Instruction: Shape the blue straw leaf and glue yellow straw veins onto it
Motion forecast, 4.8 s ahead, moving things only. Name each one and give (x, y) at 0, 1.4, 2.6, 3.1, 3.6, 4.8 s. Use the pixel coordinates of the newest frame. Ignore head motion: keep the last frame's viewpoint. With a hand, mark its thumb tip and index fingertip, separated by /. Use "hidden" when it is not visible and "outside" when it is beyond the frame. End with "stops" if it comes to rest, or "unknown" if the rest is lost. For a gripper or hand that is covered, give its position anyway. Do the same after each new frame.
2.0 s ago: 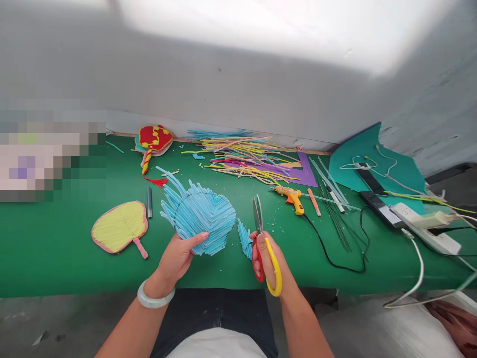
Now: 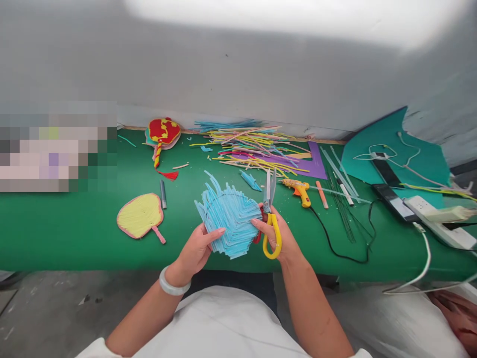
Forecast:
blue straw leaf: (230, 219) (231, 220) (223, 203) (209, 191) (212, 194) (212, 198)
red and yellow scissors: (269, 217) (270, 214) (268, 218) (251, 242) (245, 231) (246, 232)
left hand: (226, 227)/(228, 216) (205, 213)/(221, 204) (211, 208)/(213, 196) (199, 197)/(201, 184) (207, 201)/(206, 189) (211, 208)/(199, 191)
right hand: (252, 219)/(257, 208) (261, 214)/(257, 208) (264, 215)/(260, 211) (246, 239)/(238, 234) (239, 224)/(231, 227) (237, 229)/(234, 234)

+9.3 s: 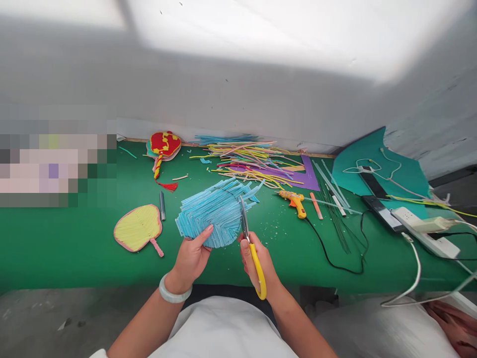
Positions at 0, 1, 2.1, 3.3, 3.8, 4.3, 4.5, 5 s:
blue straw leaf: (213, 215) (213, 216) (216, 218) (214, 218) (204, 207) (206, 211) (207, 212) (216, 221)
red and yellow scissors: hidden hidden (251, 242) (252, 241) (252, 243) (252, 245) (254, 249) (259, 250)
left hand: (212, 224)/(203, 206) (213, 226)/(205, 206) (215, 229)/(207, 209) (212, 227)/(206, 208) (204, 217)/(195, 201) (205, 219)/(199, 204) (204, 221)/(197, 205) (211, 230)/(208, 210)

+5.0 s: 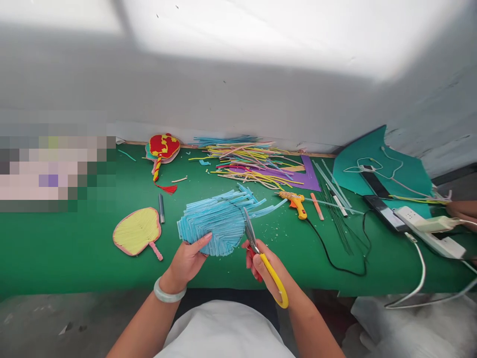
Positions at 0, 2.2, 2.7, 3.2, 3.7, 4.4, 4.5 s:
blue straw leaf: (215, 224) (218, 228) (217, 229) (215, 230) (213, 232) stops
left hand: (209, 233)/(207, 213) (213, 235)/(211, 215) (212, 235)/(209, 214) (204, 232)/(207, 218) (204, 225)/(208, 216) stops

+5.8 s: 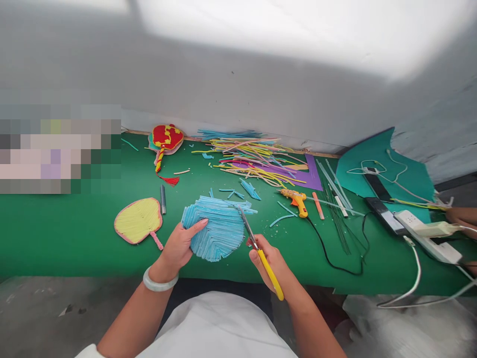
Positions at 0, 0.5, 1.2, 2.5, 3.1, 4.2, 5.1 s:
blue straw leaf: (215, 229) (217, 233) (217, 235) (217, 232) (222, 244) stops
red and yellow scissors: (258, 251) (258, 251) (258, 251) (269, 258) (262, 253) stops
left hand: (207, 220)/(210, 214) (211, 226)/(214, 219) (210, 228)/(214, 222) (206, 227)/(211, 216) (214, 238)/(217, 230) stops
right hand: (248, 248)/(248, 249) (249, 251)/(246, 250) (247, 249)/(252, 255) (262, 260)/(255, 257) (258, 259)/(254, 259) (254, 263)/(246, 256) (255, 259)/(250, 259)

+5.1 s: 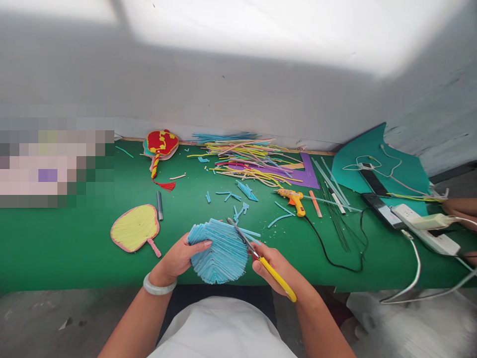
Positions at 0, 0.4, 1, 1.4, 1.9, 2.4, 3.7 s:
blue straw leaf: (219, 251) (219, 252) (217, 244) (216, 240) (206, 228) (211, 232) (209, 232)
red and yellow scissors: (258, 257) (258, 257) (261, 245) (276, 235) (265, 276) (264, 260) (289, 236)
left hand: (211, 243)/(217, 234) (212, 242)/(220, 224) (210, 237)/(214, 229) (208, 233)/(213, 221) (197, 222)/(199, 218) (202, 225)/(205, 220) (206, 239)/(206, 230)
right hand: (251, 262)/(247, 262) (251, 259)/(247, 260) (250, 247)/(255, 249) (268, 236)/(274, 232) (262, 286)/(261, 275) (257, 266)/(260, 260) (288, 240)/(291, 229)

